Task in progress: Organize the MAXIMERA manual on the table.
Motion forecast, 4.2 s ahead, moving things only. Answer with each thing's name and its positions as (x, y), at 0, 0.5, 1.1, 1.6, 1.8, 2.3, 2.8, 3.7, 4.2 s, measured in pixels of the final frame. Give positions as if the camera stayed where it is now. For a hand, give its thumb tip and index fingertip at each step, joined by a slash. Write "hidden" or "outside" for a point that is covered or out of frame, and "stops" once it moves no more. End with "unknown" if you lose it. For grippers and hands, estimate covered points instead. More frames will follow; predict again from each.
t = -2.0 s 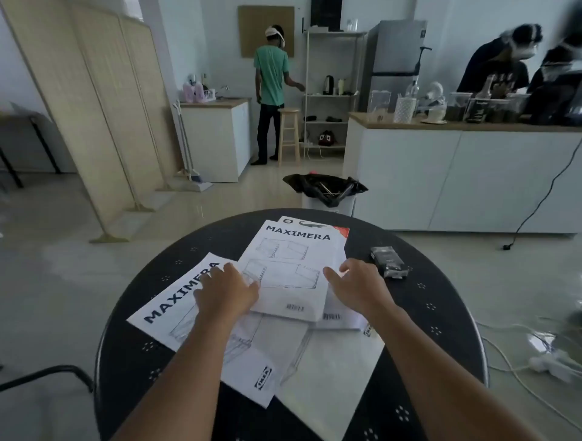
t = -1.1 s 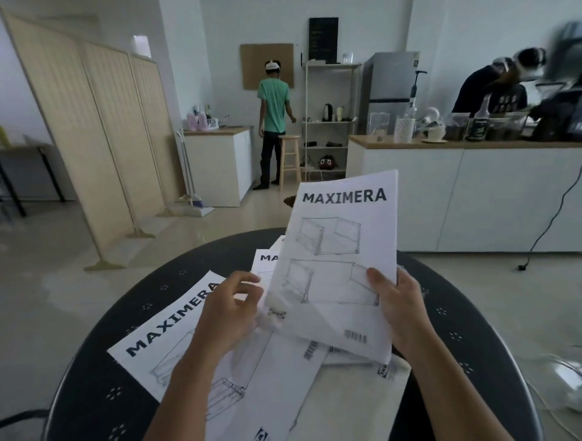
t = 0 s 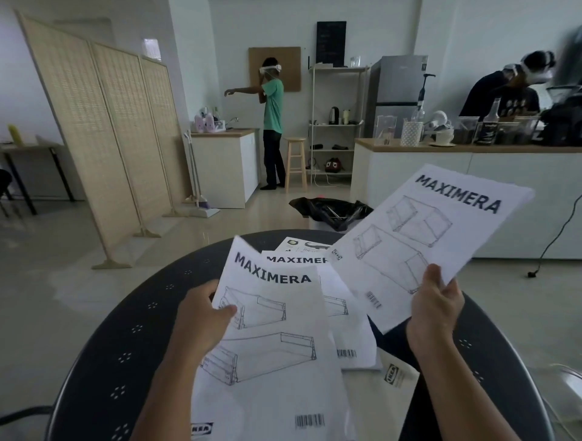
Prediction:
white MAXIMERA manual: (416, 238) (363, 248) hidden hidden hidden hidden hidden hidden hidden
white MAXIMERA manual: (269, 341) (272, 292) (312, 270) (325, 233) (328, 238) (330, 230) (339, 241) (416, 245) hidden
white MAXIMERA manual: (336, 309) (336, 309) (336, 309) (336, 309) (336, 309) (336, 309) (336, 309) (259, 221) (300, 264)
left hand: (236, 310)/(235, 293) (228, 271)/(230, 258) (261, 270)/(251, 248) (274, 263)/(271, 248) (277, 266)/(274, 250) (279, 268)/(277, 258) (277, 297)/(251, 286) (211, 255)/(214, 235) (245, 276)/(246, 267)
right hand: (433, 263)/(424, 259) (380, 265)/(371, 263) (356, 279)/(349, 266) (399, 246)/(382, 267) (387, 251)/(378, 265) (365, 262)/(364, 261) (372, 268)/(365, 260) (429, 270)/(427, 254) (367, 263)/(343, 266)

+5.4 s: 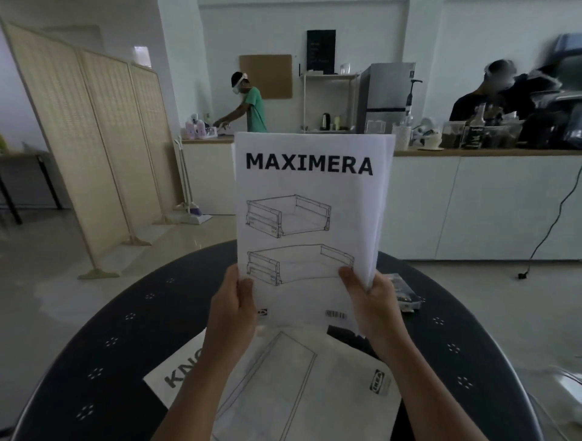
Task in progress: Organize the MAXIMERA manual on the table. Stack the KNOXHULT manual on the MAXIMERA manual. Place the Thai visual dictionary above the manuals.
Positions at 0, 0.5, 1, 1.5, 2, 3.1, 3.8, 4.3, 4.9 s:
white MAXIMERA manual: (307, 235) (331, 241) (365, 239) (368, 244) (303, 236) hidden hidden hidden hidden
cream KNOXHULT manual: (286, 386) (278, 381) (250, 367) (254, 343) (274, 323) (292, 247) (302, 286) (320, 294) (307, 295)
Thai visual dictionary: (307, 291) (307, 291) (307, 291) (307, 291) (307, 291) (307, 291) (307, 291) (307, 291) (238, 311)
left hand: (251, 277)/(258, 271) (263, 354)/(263, 307) (243, 334)/(189, 304) (223, 279)/(226, 264) (218, 279)/(216, 271) (251, 265)/(255, 262) (256, 283)/(260, 290) (253, 288)/(239, 319) (240, 309)/(226, 300)
right hand: (342, 265)/(341, 270) (360, 262)/(354, 261) (385, 265)/(379, 255) (382, 266)/(375, 256) (326, 273)/(305, 304) (346, 261)/(338, 267) (342, 278)/(330, 282) (354, 287)/(353, 293) (349, 293)/(341, 287)

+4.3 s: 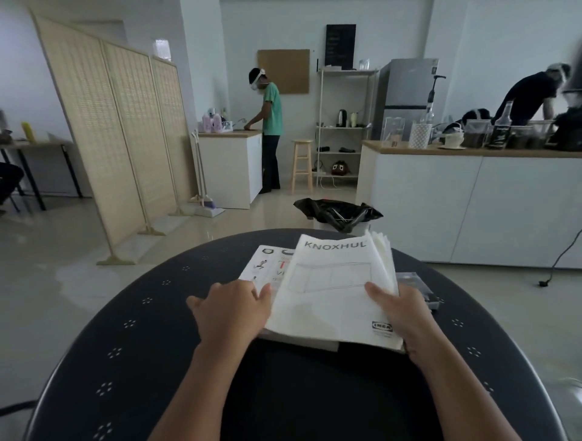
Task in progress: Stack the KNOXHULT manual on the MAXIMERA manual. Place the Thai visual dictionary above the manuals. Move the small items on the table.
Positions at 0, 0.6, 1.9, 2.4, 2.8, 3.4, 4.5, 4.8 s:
cream KNOXHULT manual: (335, 289) (322, 290) (310, 179) (323, 155) (325, 151) (322, 186) hidden hidden
Thai visual dictionary: (273, 286) (254, 301) (305, 269) (319, 260) (321, 254) (317, 269) (243, 293) (243, 292)
left hand: (267, 280)/(253, 310) (254, 300)/(240, 290) (259, 268)/(247, 245) (274, 265)/(264, 248) (271, 264)/(272, 253) (270, 279)/(268, 273) (195, 298)/(177, 309) (194, 293)/(176, 297)
right hand: (370, 284)/(368, 290) (365, 290)/(357, 284) (361, 269)/(349, 263) (364, 259)/(362, 248) (362, 264)/(361, 254) (350, 274)/(359, 274) (281, 289)/(296, 289) (304, 280)/(316, 276)

